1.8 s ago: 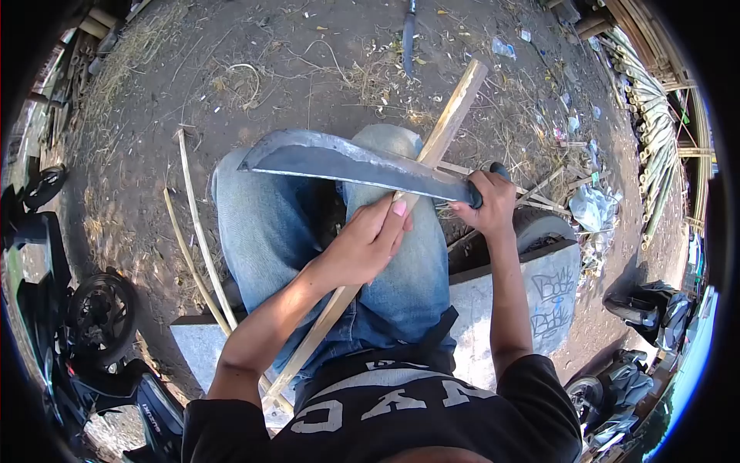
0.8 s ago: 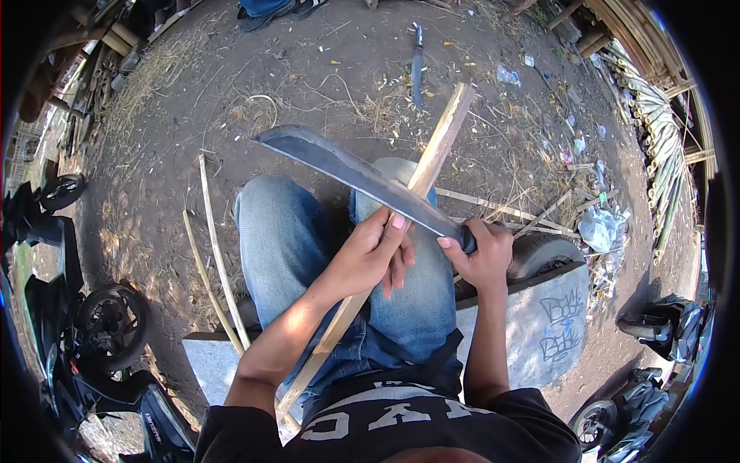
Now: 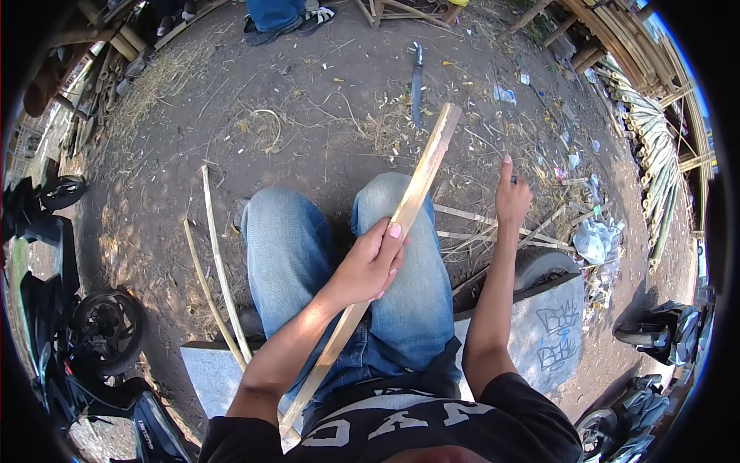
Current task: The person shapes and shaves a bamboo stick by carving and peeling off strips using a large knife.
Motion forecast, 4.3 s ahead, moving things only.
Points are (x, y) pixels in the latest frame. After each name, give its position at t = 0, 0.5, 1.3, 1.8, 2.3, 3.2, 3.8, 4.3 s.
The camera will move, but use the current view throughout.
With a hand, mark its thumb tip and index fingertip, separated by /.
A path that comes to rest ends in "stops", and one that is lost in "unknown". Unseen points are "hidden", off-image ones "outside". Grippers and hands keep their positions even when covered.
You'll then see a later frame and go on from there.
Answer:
large machete with black handle: (504, 133) (480, 119) (378, 201) (369, 205) (377, 192) (504, 137) (371, 183) (484, 175)
left hand: (400, 224)/(409, 247) (405, 229)/(416, 245) (395, 228)/(403, 246) (398, 216)/(402, 237) (402, 212)/(404, 227) (405, 232)/(410, 249) (399, 238)/(393, 244) (396, 232)/(401, 246)
right hand: (508, 161)/(509, 183) (494, 186)/(481, 213) (432, 256)/(455, 254) (428, 234)/(460, 221) (434, 218)/(464, 202) (509, 195)/(488, 218) (425, 214)/(457, 208) (496, 206)/(487, 235)

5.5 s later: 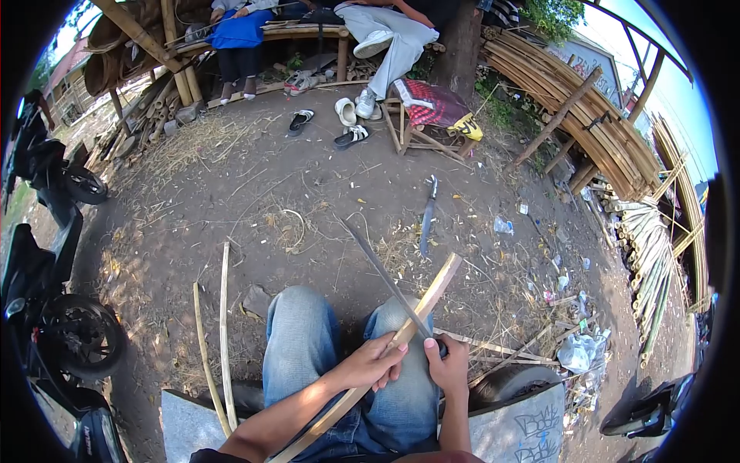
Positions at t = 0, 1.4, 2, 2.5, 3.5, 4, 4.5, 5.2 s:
large machete with black handle: (395, 289) (392, 294) (379, 320) (370, 320) (437, 261) (428, 281) (380, 315) (485, 278)
wide flat bamboo stick: (356, 394) (358, 395) (358, 391) (362, 389) (361, 391) (371, 386) (365, 389) (371, 384)
right hand: (425, 341)/(432, 340) (418, 342)/(432, 339) (413, 346)/(442, 341) (411, 351)/(436, 344) (459, 302)/(475, 312) (453, 334)/(464, 344) (421, 341)/(447, 336) (485, 313)/(480, 336)

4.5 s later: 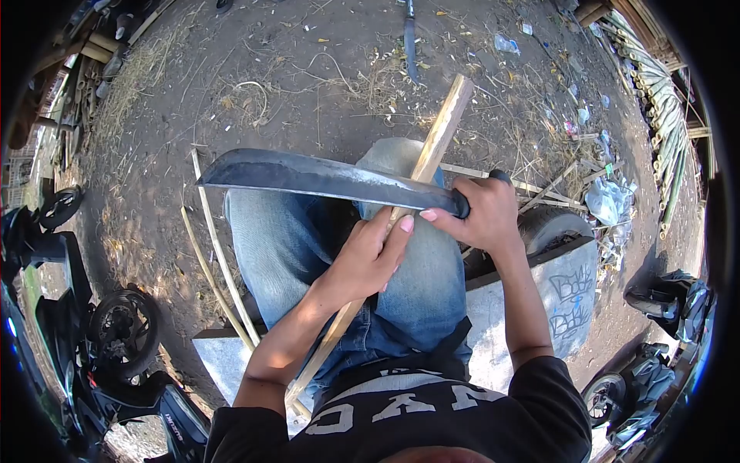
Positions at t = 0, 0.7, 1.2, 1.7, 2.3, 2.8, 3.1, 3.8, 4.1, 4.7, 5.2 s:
large machete with black handle: (353, 183) (503, 104) (375, 141) (344, 172) (364, 164) (357, 173) (505, 77) (364, 170) (531, 89) (370, 167) (359, 179)
wide flat bamboo stick: (351, 308) (356, 301) (362, 296) (354, 306) (359, 314) (349, 319) (348, 321) (359, 309) (350, 325) (356, 321) (353, 316)
left hand: (411, 220)/(412, 224) (416, 220)/(419, 241) (427, 209)/(433, 223) (418, 216)/(418, 219) (420, 222)/(421, 237) (413, 219)/(409, 225) (409, 226)/(407, 236) (412, 213)/(415, 230) (404, 234)/(406, 249) (414, 228)/(416, 240) (413, 221)/(414, 229)
right hand: (423, 213)/(462, 198) (512, 155)/(507, 185) (439, 213)/(472, 209) (416, 216)/(454, 202) (438, 219)/(467, 220) (420, 219)/(461, 202) (518, 135)/(528, 163) (435, 201)/(468, 182) (539, 123)/(547, 150) (438, 213)/(472, 201) (435, 203)/(465, 184)

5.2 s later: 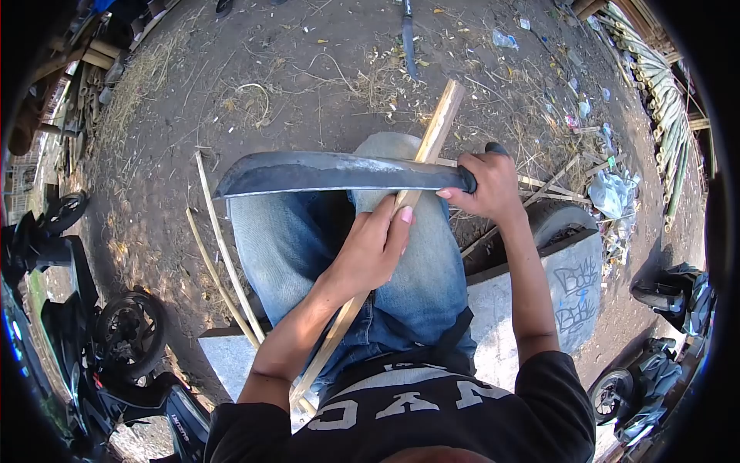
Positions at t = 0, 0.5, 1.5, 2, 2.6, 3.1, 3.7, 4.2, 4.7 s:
large machete with black handle: (358, 171) (538, 78) (408, 76) (420, 91) (391, 128) (462, 107) (413, 105) (476, 102) (395, 150)
left hand: (410, 208)/(413, 217) (400, 223)/(403, 238) (406, 196)/(413, 222) (413, 201)/(422, 228) (410, 201)/(415, 226) (420, 205)/(428, 231) (414, 206)/(417, 230) (424, 215)/(429, 238) (419, 214)/(420, 236)
right hand: (433, 192)/(464, 173) (542, 118)/(538, 140) (467, 130)/(493, 136) (470, 185)/(485, 196) (455, 175)/(482, 168) (491, 189)/(491, 202) (473, 162)/(499, 161) (501, 174)/(500, 183) (464, 179)/(488, 161)

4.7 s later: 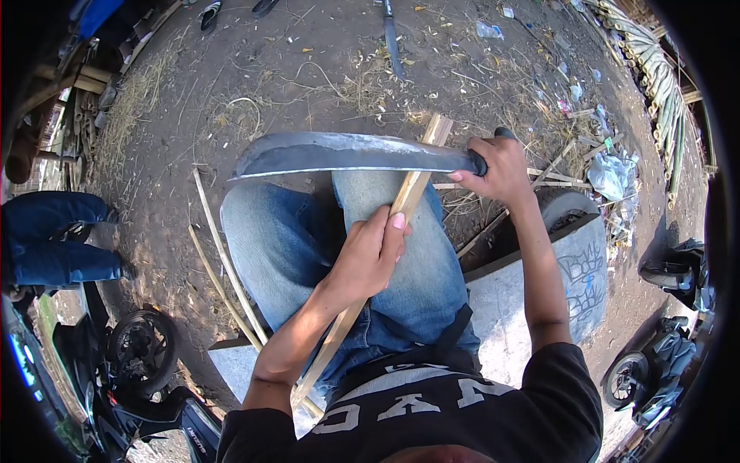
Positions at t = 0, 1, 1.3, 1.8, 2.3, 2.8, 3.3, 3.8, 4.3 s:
large machete with black handle: (376, 153) (369, 146) (517, 86) (375, 127) (515, 91) (372, 134) (495, 86) (378, 120) (502, 69)
wide flat bamboo stick: (350, 313) (352, 318) (349, 323) (353, 323) (349, 324) (351, 325) (337, 336) (342, 331) (338, 338)
left hand: (400, 215)/(405, 237) (401, 218)/(404, 236) (400, 222)/(402, 239) (407, 222)/(407, 237) (405, 220)/(406, 237) (407, 222)/(404, 236) (408, 221)/(404, 237) (406, 222)/(402, 237) (409, 241)/(401, 252)
right hand: (447, 175)/(472, 155) (439, 176)/(473, 163) (527, 125)/(538, 152) (441, 170)/(478, 165) (523, 137)/(517, 167) (447, 173)/(475, 167) (510, 140)/(509, 165) (451, 169)/(479, 168) (511, 96)/(533, 116)

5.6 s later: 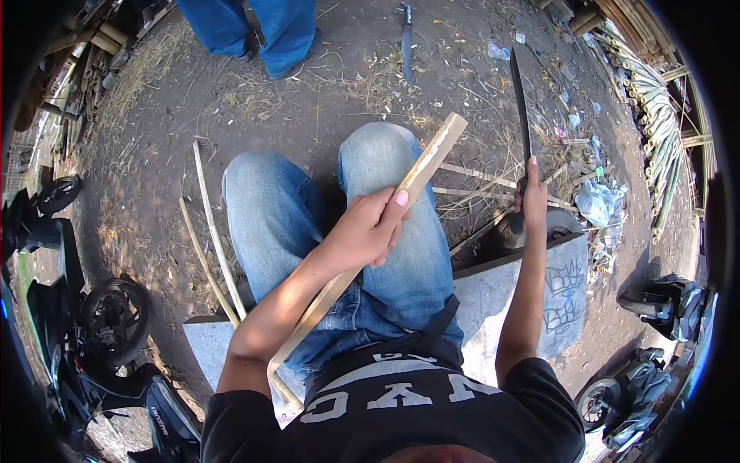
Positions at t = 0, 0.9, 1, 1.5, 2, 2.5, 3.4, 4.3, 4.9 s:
large machete with black handle: (525, 133) (394, 139) (354, 177) (494, 118) (495, 126) (402, 151) (434, 113) (545, 134) (516, 135)
wide flat bamboo stick: (342, 280) (368, 244) (375, 245) (381, 251) (390, 241) (379, 235) (370, 252) (354, 271) (356, 233)
left hand: (402, 195)/(401, 224) (374, 254)/(364, 255) (381, 253)/(370, 257) (384, 262)/(372, 267) (445, 192)/(428, 197) (432, 191)/(422, 186) (430, 191)/(413, 201) (333, 284)/(320, 266) (365, 244)/(350, 240)
right hand: (534, 160)/(521, 192) (447, 215)/(464, 219) (423, 231)/(454, 224) (511, 170)/(521, 194) (503, 197)/(492, 221) (454, 204)/(487, 199) (466, 179)/(475, 191) (539, 189)/(506, 203) (509, 195)/(482, 202)

